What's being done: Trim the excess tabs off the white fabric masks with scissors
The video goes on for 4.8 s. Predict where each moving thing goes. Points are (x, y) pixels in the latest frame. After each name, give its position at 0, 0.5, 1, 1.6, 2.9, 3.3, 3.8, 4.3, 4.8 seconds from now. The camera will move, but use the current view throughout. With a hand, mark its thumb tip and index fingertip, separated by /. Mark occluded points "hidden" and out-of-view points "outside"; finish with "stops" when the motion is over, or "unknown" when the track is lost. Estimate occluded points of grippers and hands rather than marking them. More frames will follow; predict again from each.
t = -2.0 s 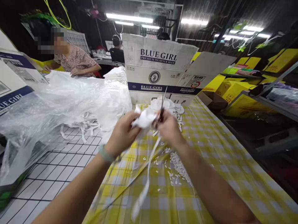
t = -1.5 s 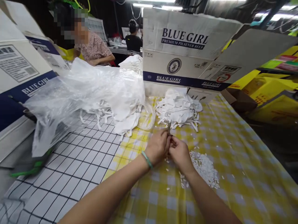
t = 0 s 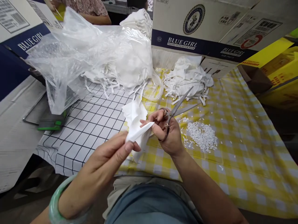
metal scissors: (170, 116) (174, 138) (177, 137) (175, 143) (200, 142) (179, 134) (167, 122) (138, 154) (159, 134)
white fabric mask: (137, 121) (143, 122) (152, 120) (150, 121) (152, 121) (146, 138) (142, 129) (142, 132) (134, 133)
left hand: (135, 146)/(142, 151) (164, 131)/(169, 143) (172, 131)/(177, 143) (172, 131)/(172, 142) (175, 136)/(174, 141) (145, 106)/(146, 108) (93, 112)/(87, 110) (127, 156)/(128, 158) (137, 148)/(142, 150)
right hand: (145, 125)/(157, 123) (165, 147)/(175, 142) (166, 137)/(171, 138) (167, 151)/(179, 151) (187, 143)/(191, 148) (168, 136)/(175, 134) (159, 125)/(161, 121) (147, 151)/(142, 150) (145, 134)/(153, 132)

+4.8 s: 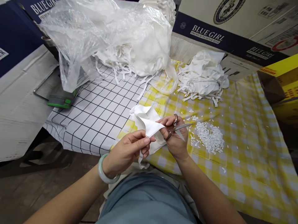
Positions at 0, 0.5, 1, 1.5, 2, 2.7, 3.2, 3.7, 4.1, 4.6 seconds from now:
metal scissors: (176, 128) (170, 140) (171, 143) (176, 143) (173, 145) (176, 144) (204, 142) (171, 124) (254, 59) (191, 106)
white fabric mask: (149, 123) (149, 123) (146, 124) (145, 124) (144, 125) (144, 126) (150, 127) (145, 130) (207, 71) (207, 71)
left hand: (151, 139)/(155, 141) (157, 129)/(160, 137) (168, 135)/(170, 142) (167, 130)/(170, 139) (169, 136)/(173, 144) (173, 136)/(178, 142) (188, 142)/(184, 150) (146, 121)/(155, 120) (222, 64)/(223, 50) (165, 79)/(163, 77)
right hand: (160, 126)/(169, 125) (154, 147)/(162, 141) (163, 153)/(178, 152) (163, 146)/(169, 144) (166, 152)/(179, 152) (169, 150)/(181, 154) (196, 143)/(204, 151) (167, 127)/(171, 124) (233, 64)/(240, 65) (180, 107)/(187, 111)

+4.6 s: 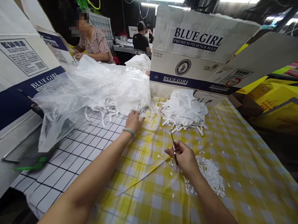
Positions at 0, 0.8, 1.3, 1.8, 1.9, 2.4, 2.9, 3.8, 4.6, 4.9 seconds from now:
metal scissors: (174, 146) (164, 153) (157, 206) (134, 192) (132, 181) (151, 194) (167, 189) (177, 204) (180, 202) (199, 200)
white fabric mask: hidden (142, 109) (143, 157) (135, 162) (134, 161) (137, 160) (140, 166) (146, 171) (150, 169) (153, 167)
left hand: (148, 118)/(146, 116) (140, 139)/(139, 141) (146, 199)/(145, 209) (135, 210)/outside (126, 208)/(132, 221) (123, 215)/(129, 205) (143, 223)/outside (168, 194)/(171, 212) (176, 195)/(180, 208) (193, 200)/(194, 215)
right hand: (163, 149)/(172, 151) (150, 157)/(157, 155) (143, 211)/(152, 205) (140, 202)/(136, 194) (136, 188)/(134, 182) (154, 190)/(150, 189) (156, 188)/(160, 184) (168, 223)/(185, 220) (172, 215)/(188, 220) (191, 205)/outside

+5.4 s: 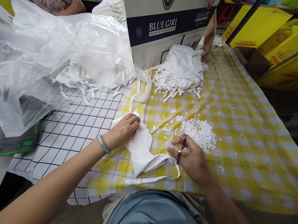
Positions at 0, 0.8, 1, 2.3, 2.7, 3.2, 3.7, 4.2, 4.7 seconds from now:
metal scissors: (182, 144) (126, 144) (129, 137) (163, 156) (164, 158) (193, 143) (178, 140) (180, 94) (154, 120)
white fabric mask: (140, 144) (133, 141) (132, 142) (123, 154) (122, 154) (135, 138) (147, 132) (184, 76) (184, 76)
left hand: (136, 128)/(139, 131) (104, 171)/(116, 180) (113, 172)/(120, 178) (156, 153)/(160, 162) (158, 153)/(163, 160) (178, 147)/(171, 151) (160, 132)/(165, 132) (191, 100)/(190, 89) (121, 79)/(118, 75)
right hand: (167, 148)/(175, 146) (119, 159)/(112, 153) (112, 156)/(118, 148) (154, 173)/(171, 168) (156, 171)/(173, 170) (185, 156)/(192, 158) (174, 128)/(172, 122) (187, 104)/(188, 102) (145, 129)/(153, 126)

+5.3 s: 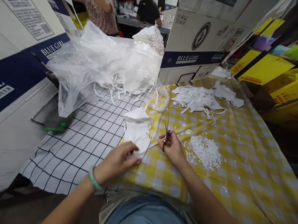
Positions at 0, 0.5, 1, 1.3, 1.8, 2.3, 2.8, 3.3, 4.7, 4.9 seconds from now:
metal scissors: (167, 135) (163, 119) (176, 137) (140, 139) (138, 126) (170, 145) (170, 148) (166, 143) (180, 162) (185, 164)
white fabric mask: (137, 131) (139, 135) (146, 138) (151, 138) (136, 144) (149, 142) (154, 143) (152, 143) (158, 148) (163, 148)
left hand: (137, 153)/(139, 151) (142, 119)/(148, 119) (125, 130)/(127, 131) (127, 142)/(125, 145) (119, 151)/(125, 154) (145, 156)/(153, 159) (153, 161)/(153, 160) (153, 157)/(154, 160) (175, 153)/(177, 162) (181, 155)/(184, 163)
right hand: (158, 140)/(162, 136) (153, 127)/(160, 119) (165, 143)/(170, 136) (136, 145)/(138, 136) (133, 136)/(133, 129) (160, 148)/(164, 143) (170, 150)/(168, 149) (164, 147)/(164, 144) (170, 172)/(183, 173) (175, 173)/(188, 174)

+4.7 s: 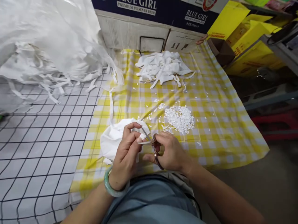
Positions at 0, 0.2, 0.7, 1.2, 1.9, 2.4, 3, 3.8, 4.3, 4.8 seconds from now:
metal scissors: (152, 142) (159, 141) (160, 141) (166, 138) (177, 133) (176, 133) (125, 136) (110, 123) (149, 135) (153, 137)
white fabric mask: (119, 139) (126, 136) (130, 135) (134, 132) (135, 132) (131, 134) (121, 144) (100, 167) (119, 145) (125, 137)
left hand: (141, 137)/(146, 145) (149, 136)/(154, 143) (154, 135)/(159, 143) (161, 131)/(166, 139) (160, 129)/(164, 137) (151, 143)/(155, 146) (106, 128)/(106, 133) (97, 159)/(103, 171) (136, 131)/(142, 139) (144, 132)/(149, 141)
right hand: (142, 156)/(157, 150) (150, 153)/(163, 149) (153, 151)/(166, 148) (160, 144)/(172, 147) (165, 139)/(170, 138) (162, 139)/(162, 134) (117, 142)/(122, 134) (95, 149)/(104, 138) (140, 146)/(154, 142) (146, 149)/(160, 145)

